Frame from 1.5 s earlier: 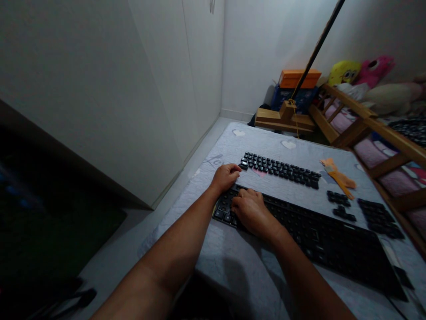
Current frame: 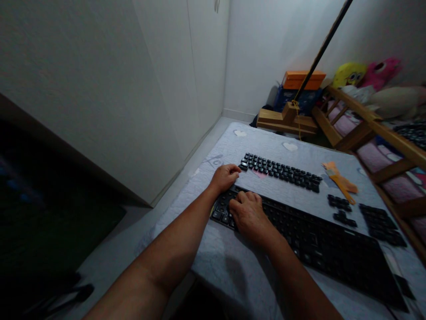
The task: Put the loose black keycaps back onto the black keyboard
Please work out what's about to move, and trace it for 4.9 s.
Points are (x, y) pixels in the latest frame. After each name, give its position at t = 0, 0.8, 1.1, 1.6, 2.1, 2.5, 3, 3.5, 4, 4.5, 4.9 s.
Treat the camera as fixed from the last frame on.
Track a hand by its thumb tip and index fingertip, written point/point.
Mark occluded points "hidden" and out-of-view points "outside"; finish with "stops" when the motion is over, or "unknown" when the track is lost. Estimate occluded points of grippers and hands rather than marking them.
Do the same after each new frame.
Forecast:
right hand: (231, 209)/(231, 213) (231, 210)/(231, 211) (231, 209)/(231, 212) (232, 209)/(231, 213) (233, 210)/(231, 213) (232, 210)/(231, 213) (242, 198)/(241, 201) (251, 171)/(250, 169) (245, 169)/(243, 169) (245, 171)/(243, 167) (242, 172)/(242, 171)

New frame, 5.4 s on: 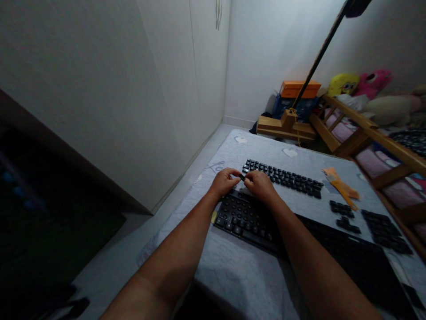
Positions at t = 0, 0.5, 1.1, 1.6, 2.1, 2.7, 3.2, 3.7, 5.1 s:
wide black keycap: (242, 178) (245, 182) (238, 205) (225, 215) stops
right hand: (246, 180)/(244, 184) (245, 185)/(245, 181) (239, 208)/(234, 204) (229, 219)/(226, 217) (227, 219)/(225, 217) (227, 216)/(225, 216) (226, 213)/(225, 215) stops

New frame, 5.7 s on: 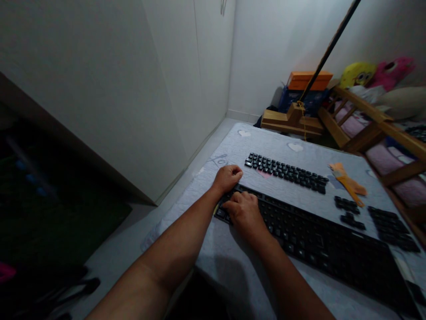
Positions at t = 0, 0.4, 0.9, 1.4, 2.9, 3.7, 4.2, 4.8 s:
right hand: (227, 207)/(222, 209) (230, 205)/(223, 206) (231, 209)/(230, 210) (230, 208)/(230, 211) (234, 206)/(223, 208) (231, 208)/(220, 208) (235, 205)/(225, 205) (232, 209)/(221, 209)

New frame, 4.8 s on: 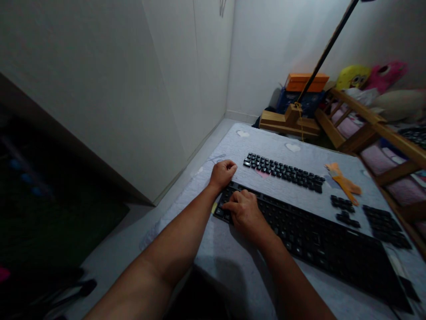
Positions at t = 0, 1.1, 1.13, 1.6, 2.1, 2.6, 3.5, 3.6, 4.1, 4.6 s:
small black keycap: hidden (253, 166) (253, 166) (251, 165) (250, 164) (248, 167) (249, 177) (248, 177) (244, 185) (227, 200)
left hand: (236, 167)/(237, 170) (236, 167)/(237, 170) (236, 167)/(237, 170) (235, 165)/(236, 169) (236, 166)/(237, 169) (237, 168)/(239, 167) (248, 177)/(250, 177) (247, 178)/(250, 176) (243, 172)/(245, 171) (240, 171)/(242, 170)
right hand: (231, 208)/(220, 208) (255, 175)/(251, 173) (255, 174)/(251, 172) (250, 166)/(250, 165) (250, 165)/(250, 165) (249, 168)/(249, 168) (251, 181)/(248, 180) (250, 180)/(249, 181) (248, 190)/(244, 186) (230, 203)/(227, 202)

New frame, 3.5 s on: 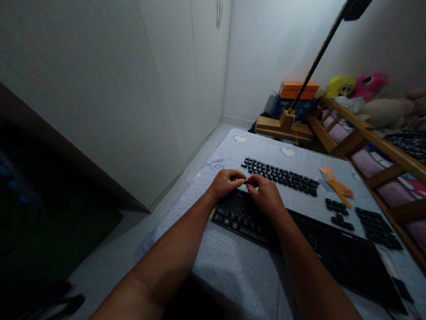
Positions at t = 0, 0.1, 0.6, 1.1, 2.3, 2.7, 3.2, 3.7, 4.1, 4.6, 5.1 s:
small black keycap: (246, 181) (246, 182) (242, 189) (225, 204) stops
left hand: (245, 182)/(247, 181) (245, 183)/(247, 180) (240, 176)/(243, 175) (237, 175)/(239, 175) stops
right hand: (249, 185)/(245, 184) (247, 185)/(246, 185) (245, 194)/(242, 190) (228, 208)/(225, 207) stops

